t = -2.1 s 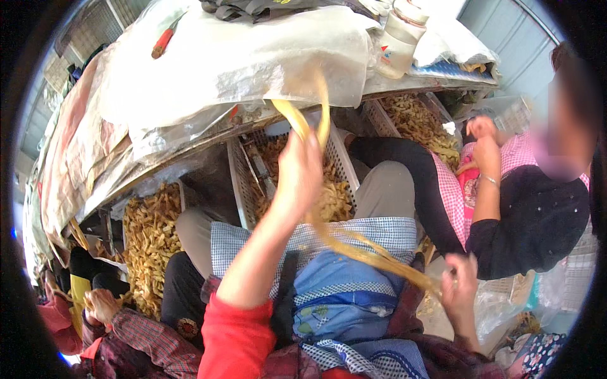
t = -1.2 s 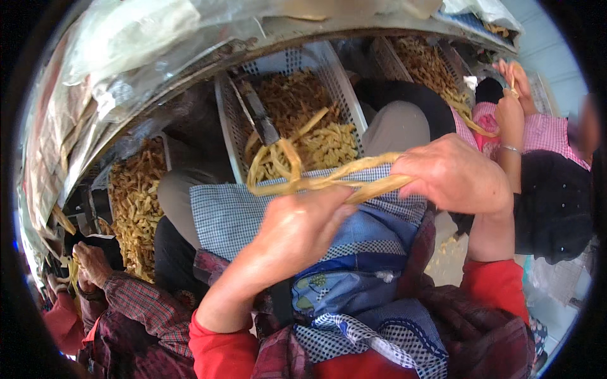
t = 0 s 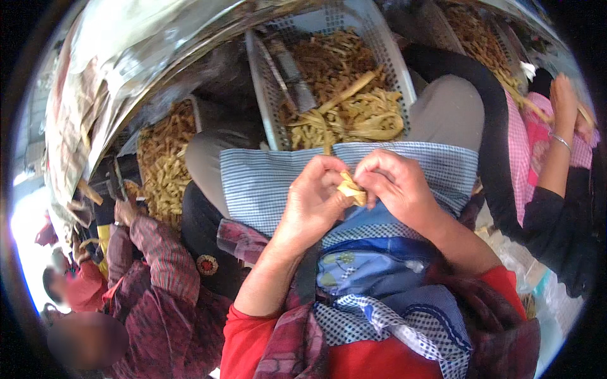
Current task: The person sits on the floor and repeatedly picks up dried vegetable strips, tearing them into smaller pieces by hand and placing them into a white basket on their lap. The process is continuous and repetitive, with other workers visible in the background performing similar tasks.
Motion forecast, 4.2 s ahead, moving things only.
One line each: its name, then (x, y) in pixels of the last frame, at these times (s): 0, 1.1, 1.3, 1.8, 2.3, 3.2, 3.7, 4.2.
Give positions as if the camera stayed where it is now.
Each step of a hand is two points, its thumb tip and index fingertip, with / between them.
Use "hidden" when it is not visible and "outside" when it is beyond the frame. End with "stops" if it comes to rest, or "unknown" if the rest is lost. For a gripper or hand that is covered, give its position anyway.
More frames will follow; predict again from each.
long yellow dried strip: (350, 189) (365, 182) (321, 187) (336, 176) (357, 153) (318, 125) (311, 140) (384, 224)
left hand: (355, 190)/(348, 171) (346, 193)/(344, 198) (360, 209)/(356, 218) (419, 266)/(404, 263) (383, 179)/(354, 166) (293, 144)/(303, 155) (311, 180)/(305, 189) (375, 191)/(372, 195)
right hand: (358, 187)/(362, 175) (392, 181)/(387, 166) (371, 210)/(368, 188) (361, 236)/(369, 224) (375, 184)/(374, 153) (374, 87)/(354, 92) (319, 174)/(335, 84) (450, 310)/(379, 273)

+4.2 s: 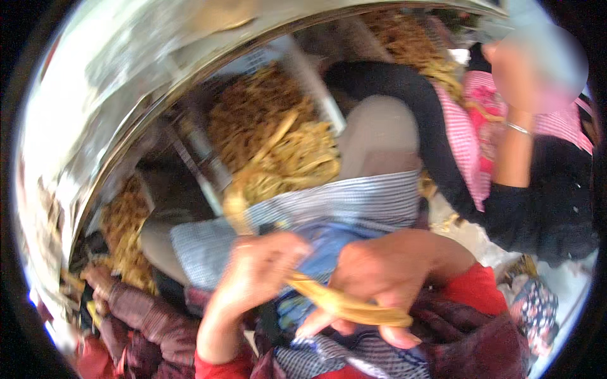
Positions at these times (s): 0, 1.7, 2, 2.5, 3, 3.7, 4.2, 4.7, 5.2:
long yellow dried strip: (313, 289) (235, 256) (296, 271) (268, 222) (270, 253) (226, 241) (311, 295) (265, 223) (234, 223)
left hand: (304, 251)/(304, 253) (301, 268)/(285, 265) (270, 246)/(269, 252) (279, 242)/(259, 227) (260, 264)/(270, 273) (274, 250)/(270, 246) (306, 277)/(306, 276) (272, 239)/(265, 240) (235, 234)/(243, 234)
right hand: (391, 357)/(312, 339) (278, 285)/(269, 243) (355, 350)/(298, 318) (265, 246)/(260, 222) (329, 166)/(321, 208) (262, 252)/(245, 201) (364, 362)/(286, 322) (270, 239)/(270, 224) (261, 129)/(263, 167)

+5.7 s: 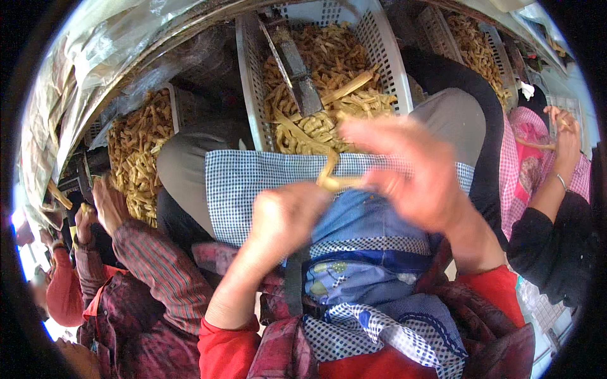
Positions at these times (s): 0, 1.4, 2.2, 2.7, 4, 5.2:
long yellow dried strip: (329, 175) (353, 177) (392, 215) (383, 164) (257, 69) (354, 165)
left hand: (316, 190)/(316, 193) (335, 194)/(330, 204) (383, 237)/(357, 233) (372, 180)/(380, 154) (247, 91)/(258, 100) (356, 191)/(340, 185)
right hand: (355, 170)/(350, 127) (449, 97)/(414, 117) (377, 187)/(394, 152) (367, 198)/(375, 138) (320, 32)/(317, 31) (350, 188)/(356, 166)

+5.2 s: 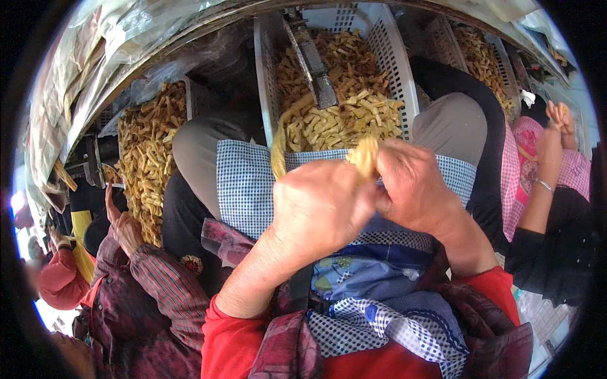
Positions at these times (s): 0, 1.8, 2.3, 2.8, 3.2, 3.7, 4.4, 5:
long yellow dried strip: (363, 156) (386, 151) (363, 147) (295, 133) (356, 173) (380, 158) (363, 138) (276, 161)
left hand: (365, 181)/(350, 175) (384, 188)/(366, 152) (332, 178)/(320, 192) (275, 142)/(280, 149) (340, 189)/(322, 196) (363, 158)/(373, 161) (337, 166)/(326, 174) (345, 176)/(334, 176)
right hand: (359, 178)/(365, 157) (361, 176)/(369, 140) (447, 73)/(431, 94) (356, 73)/(359, 59) (361, 161)/(367, 152) (357, 193)/(365, 142) (430, 59)/(416, 90) (341, 156)/(337, 115)

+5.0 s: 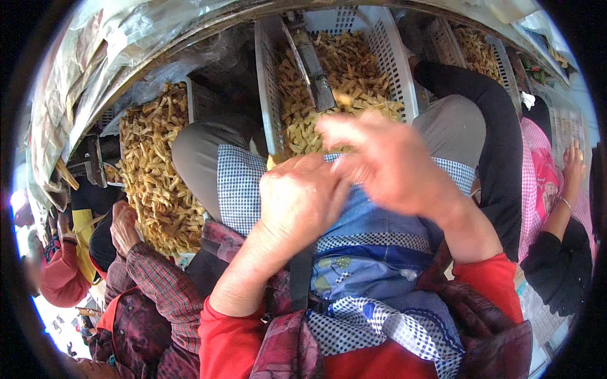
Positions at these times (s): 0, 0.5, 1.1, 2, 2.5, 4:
long yellow dried strip: (275, 163) (376, 216) (346, 134) (316, 158) (361, 140) (352, 213)
left hand: (344, 178)/(333, 178) (369, 214)/(364, 221) (315, 145)/(328, 169) (305, 168)/(302, 176) (329, 185)/(327, 185) (343, 222)/(342, 218)
right hand: (339, 158)/(336, 117) (387, 278)/(351, 224) (354, 137)/(356, 128) (358, 125)/(357, 84) (374, 201)/(323, 173) (360, 221)/(367, 213)

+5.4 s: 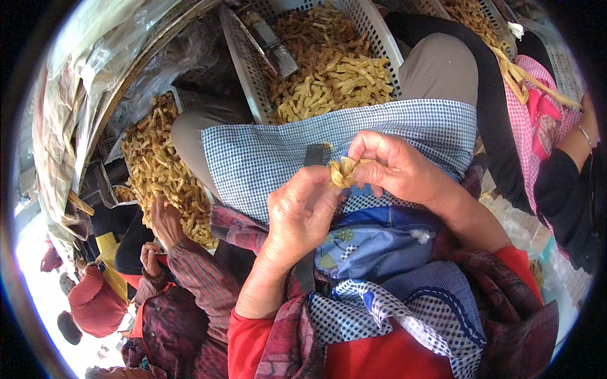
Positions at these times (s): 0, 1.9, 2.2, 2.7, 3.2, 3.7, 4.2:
long yellow dried strip: (343, 171) (282, 34) (284, 51) hidden hidden hidden hidden
translucent white plastic sheet: (100, 38) (100, 38) (100, 38) hidden hidden hidden outside
left hand: (339, 187)/(332, 176) (234, 93)/(223, 74) (259, 83)/(255, 74) (217, 119)/(219, 114) (208, 131)/(207, 127) (214, 129)/(213, 125) (215, 130)/(212, 126)
right hand: (348, 170)/(354, 168) (325, 34)/(321, 9) (325, 38)/(326, 39) outside unknown

